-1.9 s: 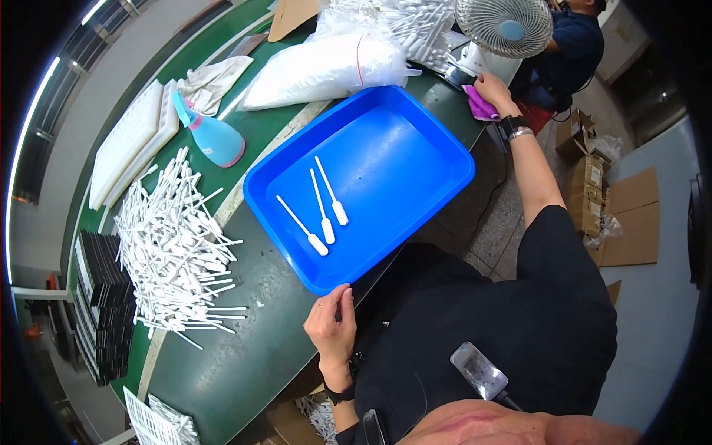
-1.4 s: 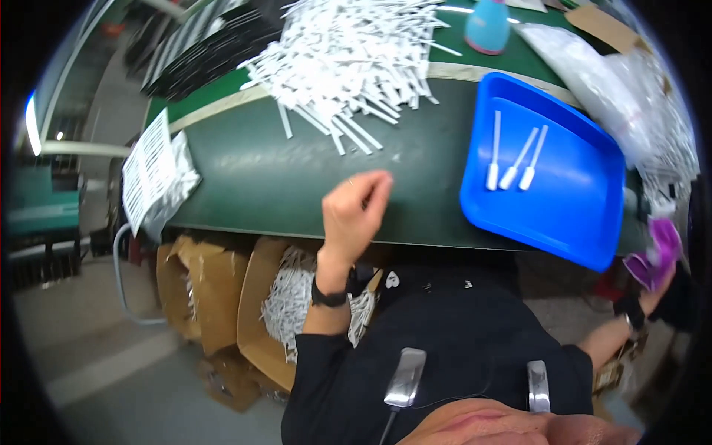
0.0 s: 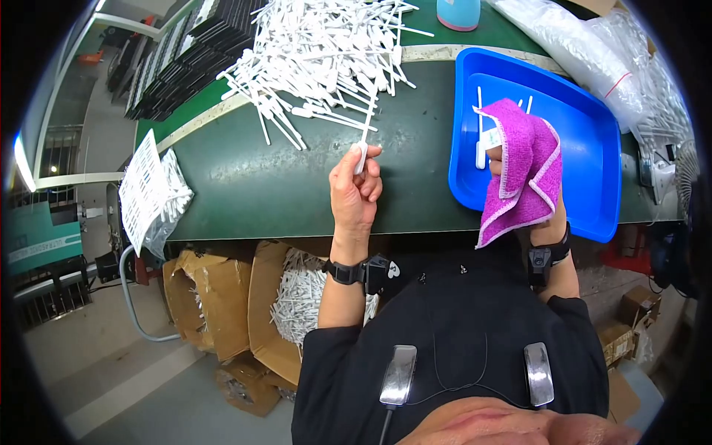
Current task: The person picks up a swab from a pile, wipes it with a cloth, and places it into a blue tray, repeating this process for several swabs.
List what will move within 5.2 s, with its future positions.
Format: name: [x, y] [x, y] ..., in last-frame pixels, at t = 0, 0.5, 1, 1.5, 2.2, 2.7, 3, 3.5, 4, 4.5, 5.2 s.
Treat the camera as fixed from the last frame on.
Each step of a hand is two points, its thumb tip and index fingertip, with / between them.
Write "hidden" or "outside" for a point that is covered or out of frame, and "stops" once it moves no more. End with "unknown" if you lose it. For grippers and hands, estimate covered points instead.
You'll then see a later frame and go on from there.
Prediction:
purple cloth: [521, 169] [517, 173] [519, 174] [528, 161] [499, 140] [471, 145] [462, 207] [521, 236] [550, 176] [546, 178] [540, 173]
white swab: [366, 133] [365, 135] [379, 126] [378, 120] hidden hidden hidden [474, 137] [517, 147] stops
white swab: [328, 118] [328, 118] [328, 118] [328, 118] [328, 118] [328, 118] [328, 118] [328, 118] [327, 118] [360, 134] [377, 127]
left hand: [354, 151]/[375, 150] [348, 153]/[368, 154] [361, 151]/[381, 141] [376, 151]/[390, 141] [484, 178]/[487, 189] [479, 186]/[473, 187] [433, 128]/[447, 139] [421, 78]/[441, 90] [303, 119]/[299, 111] [349, 158]/[343, 146] [377, 151]/[380, 132]
right hand: [527, 148]/[505, 133] [522, 149]/[506, 134] [529, 146]/[510, 133] [564, 142]/[535, 116] [527, 130]/[503, 115] [499, 134]/[480, 116] [465, 182]/[445, 168] [511, 217]/[494, 212] [574, 190]/[549, 170] [578, 164]/[543, 143] [562, 155]/[535, 142]

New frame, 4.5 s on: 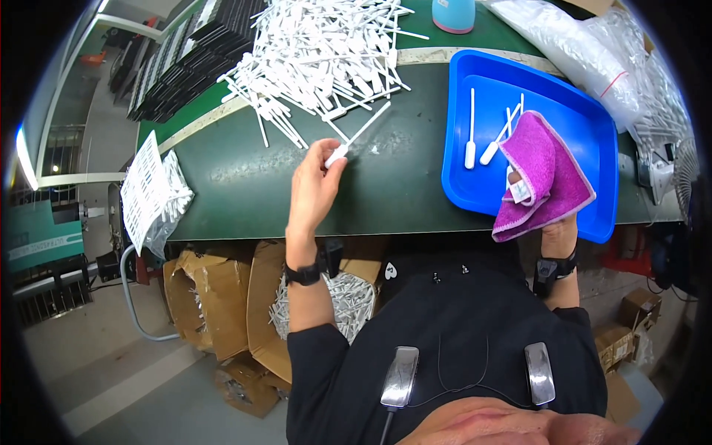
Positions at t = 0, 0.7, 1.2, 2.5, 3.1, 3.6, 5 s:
purple cloth: [541, 178] [535, 174] [522, 159] [487, 217] [527, 212] [532, 190] [535, 176]
white swab: [355, 137] [371, 129] [393, 121] [461, 142] [485, 140] hidden hidden
white swab: hidden hidden hidden hidden hidden [338, 106] [486, 217]
left hand: [344, 161]/[339, 149] [371, 153]/[374, 134] [389, 151]/[390, 134] [439, 100]/[458, 123] [436, 99]/[421, 95] [347, 115]/[345, 115] [494, 193]/[498, 199]
right hand: [573, 164]/[537, 143] [558, 155]/[531, 142] [551, 146]/[523, 120] [486, 176]/[464, 190] [543, 172]/[518, 167] [556, 158]/[525, 151] [568, 143]/[564, 145]

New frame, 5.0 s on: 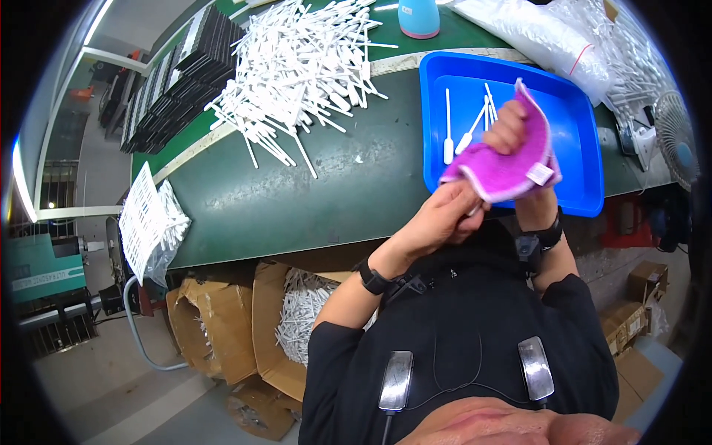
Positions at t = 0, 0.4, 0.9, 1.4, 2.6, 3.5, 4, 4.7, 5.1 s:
purple cloth: [510, 158] [462, 191] [514, 217] [523, 176] [505, 177] [498, 157] [451, 195] [511, 196] [505, 177]
white swab: [473, 210] [470, 175] [461, 120] [483, 143] hidden hidden hidden hidden hidden
white swab: hidden hidden hidden hidden [367, 125] [408, 138] [435, 148] [452, 132] [455, 152]
left hand: [475, 183]/[481, 190] [430, 150]/[440, 161] [407, 68]/[426, 84] [289, 128]/[280, 140] [359, 149]/[355, 129] [472, 194]/[472, 170] [427, 128]/[432, 129] [415, 89]/[421, 93] [249, 61]/[242, 55]
right hand: [537, 121]/[531, 123] [482, 147]/[458, 152] [512, 162]/[488, 159] [533, 138]/[513, 137] [522, 128]/[508, 135] [533, 124]/[515, 117] [457, 154]/[439, 142] [512, 152]/[489, 155] [515, 138]/[493, 141]

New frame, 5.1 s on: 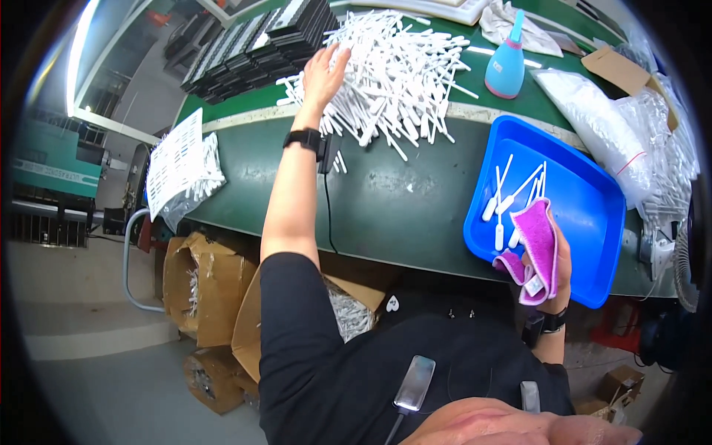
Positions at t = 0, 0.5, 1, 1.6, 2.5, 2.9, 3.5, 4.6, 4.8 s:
purple cloth: [534, 250] [543, 246] [549, 244] [548, 243] [551, 256] [549, 263] [513, 245] [592, 223] [559, 261]
pile of white swabs: [387, 76] [391, 87] [390, 97] stops
white swab: hidden hidden hidden [395, 159] [441, 198] [444, 211] [424, 217] hidden hidden
left hand: [350, 54]/[345, 45] [417, 111]/[390, 93] [367, 136]/[359, 128] [394, 177]/[397, 173] [429, 207]/[441, 229] [426, 228]/[439, 251] [407, 249]/[421, 271] [402, 239]/[408, 251] [367, 220]/[375, 224]
right hand: [555, 219]/[536, 215] [560, 219]/[543, 210] [568, 219]/[555, 196] [566, 219]/[555, 197] [575, 230]/[564, 208] [577, 233]/[562, 217] [529, 204]/[505, 205] [619, 185]/[596, 181] [585, 219]/[566, 210]

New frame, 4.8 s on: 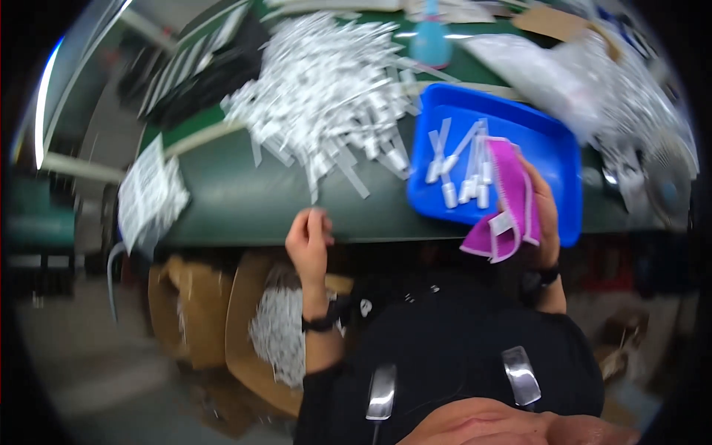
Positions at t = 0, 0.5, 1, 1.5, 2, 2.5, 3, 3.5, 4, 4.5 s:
purple cloth: [506, 202] [496, 193] [501, 204] [496, 197] [497, 209] [497, 212] [475, 195] [448, 204] [463, 200] [470, 184]
white swab: hidden hidden [302, 129] [292, 159] [322, 194] [328, 204] [362, 207] [419, 213] [455, 240] [440, 235]
left hand: [312, 213]/[322, 215] [313, 158]/[304, 160] [312, 138]/[295, 140] [283, 175]/[290, 165] [331, 205]/[321, 187] [339, 213]/[335, 196] [371, 224]/[374, 203] [413, 239]/[422, 232] [446, 252]/[450, 264] [449, 240]/[454, 237]
right hand: [522, 154]/[500, 151] [520, 161]/[493, 151] [520, 177]/[501, 163] [514, 166]/[493, 156] [513, 172]/[490, 164] [514, 176]/[489, 167] [501, 165]/[474, 155] [480, 173]/[447, 168] [486, 145]/[478, 165] [490, 153]/[468, 160]

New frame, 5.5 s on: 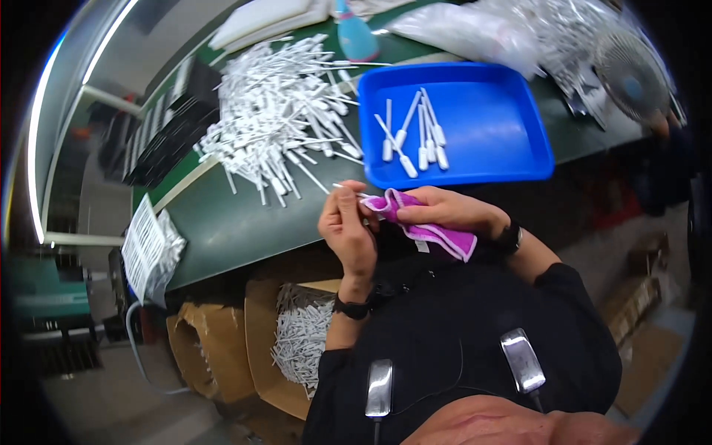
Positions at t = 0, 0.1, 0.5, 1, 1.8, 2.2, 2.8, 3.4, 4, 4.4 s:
purple cloth: [423, 222] [436, 218] [479, 223] [462, 193] [436, 180] [441, 176] [388, 170] [398, 168] [395, 207] [485, 183]
white swab: [356, 192] [370, 177] [388, 160] [438, 149] stops
white swab: hidden hidden hidden hidden [302, 184] [306, 180] hidden hidden [338, 186] [405, 167]
left hand: [351, 187]/[368, 188] [356, 178]/[376, 179] [356, 138]/[369, 136] [278, 160]/[274, 162] [301, 187]/[303, 176] [307, 186]/[311, 175] [391, 187]/[393, 184] [380, 189]/[388, 190] [306, 180]/[323, 174] [365, 162]/[377, 157]
right hand: [400, 212]/[396, 220] [412, 205]/[410, 218] [461, 198]/[467, 217] [451, 153]/[455, 176] [421, 135]/[416, 155] [424, 130]/[421, 148] [396, 126]/[371, 141] [402, 132]/[386, 154] [387, 187]/[379, 190] [483, 144]/[462, 143]

